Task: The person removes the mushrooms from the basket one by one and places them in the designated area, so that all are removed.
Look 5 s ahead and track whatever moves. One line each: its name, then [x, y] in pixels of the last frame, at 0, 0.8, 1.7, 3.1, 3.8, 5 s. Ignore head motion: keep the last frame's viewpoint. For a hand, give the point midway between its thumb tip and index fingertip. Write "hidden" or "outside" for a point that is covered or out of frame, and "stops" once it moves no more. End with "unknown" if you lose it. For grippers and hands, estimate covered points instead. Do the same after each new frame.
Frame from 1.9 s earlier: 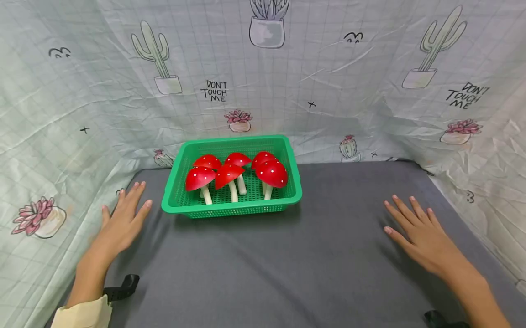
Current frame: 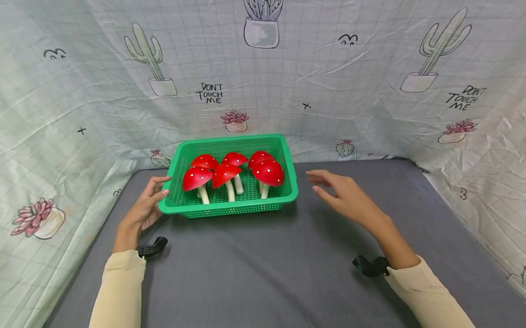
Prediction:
red-capped toy mushroom with white stem: [267, 177] [267, 177] [267, 177] [266, 176] [267, 175] [275, 161]
right hand: [309, 183] [285, 168] [272, 162] [263, 171] [263, 169] [273, 157]

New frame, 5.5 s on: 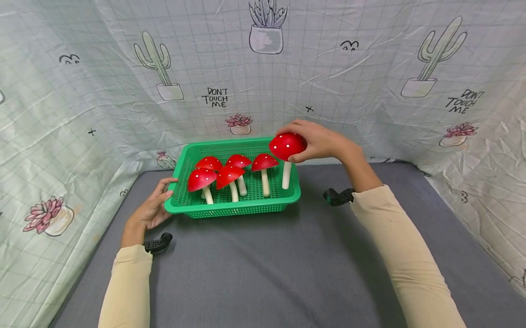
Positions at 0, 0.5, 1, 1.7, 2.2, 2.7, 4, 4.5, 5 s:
red-capped toy mushroom with white stem: [288, 153] [303, 152] [311, 156] [323, 157] [327, 166] [326, 171] [317, 166] [312, 168] [311, 169]
right hand: [283, 148] [293, 144] [306, 146] [317, 145] [321, 157] [321, 161] [312, 158] [307, 160] [306, 162]

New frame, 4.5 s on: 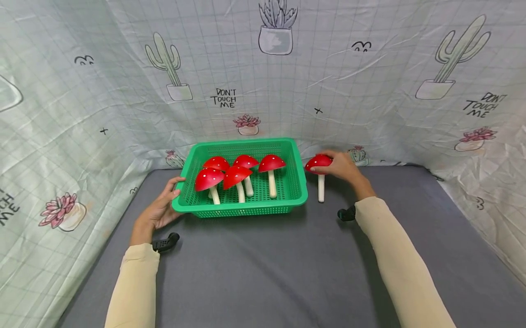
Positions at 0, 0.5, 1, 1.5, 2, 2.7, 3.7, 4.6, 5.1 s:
right hand: [315, 161] [313, 163] [311, 165] [312, 164] [312, 159] [311, 154] [288, 161] [262, 163] [246, 163]

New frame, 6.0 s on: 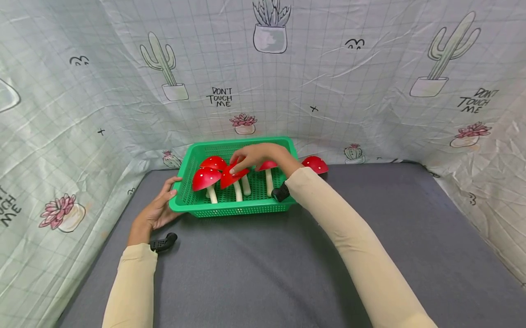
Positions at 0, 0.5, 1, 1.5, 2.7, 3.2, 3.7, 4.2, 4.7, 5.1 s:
red-capped toy mushroom with white stem: [235, 179] [235, 179] [237, 177] [241, 173] [262, 164] [270, 163] [276, 163] [286, 162] [291, 162] [302, 154]
right hand: [229, 169] [222, 172] [225, 175] [232, 168] [252, 157] [255, 158] [264, 157] [273, 159] [280, 156] [293, 147]

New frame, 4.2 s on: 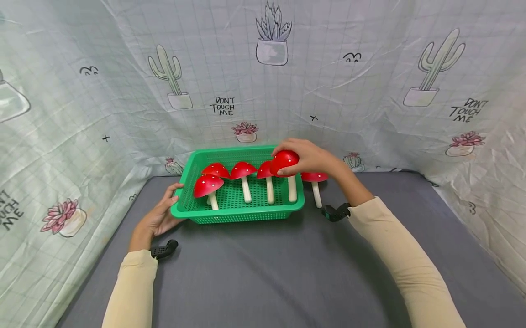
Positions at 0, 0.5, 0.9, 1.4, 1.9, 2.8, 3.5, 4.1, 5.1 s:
red-capped toy mushroom with white stem: [287, 169] [292, 168] [303, 161] [316, 163] [327, 170] [339, 177] [346, 179] [352, 181] [352, 179]
right hand: [274, 165] [281, 163] [293, 154] [307, 156] [320, 162] [331, 169] [340, 170] [347, 173] [348, 171]

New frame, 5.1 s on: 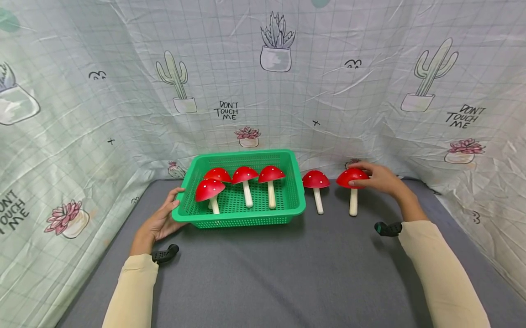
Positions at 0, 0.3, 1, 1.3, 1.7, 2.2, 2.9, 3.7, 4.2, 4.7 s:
right hand: [349, 175] [344, 174] [339, 176] [340, 178] [339, 178] [338, 179] [339, 177] [331, 167] [299, 160] [275, 163]

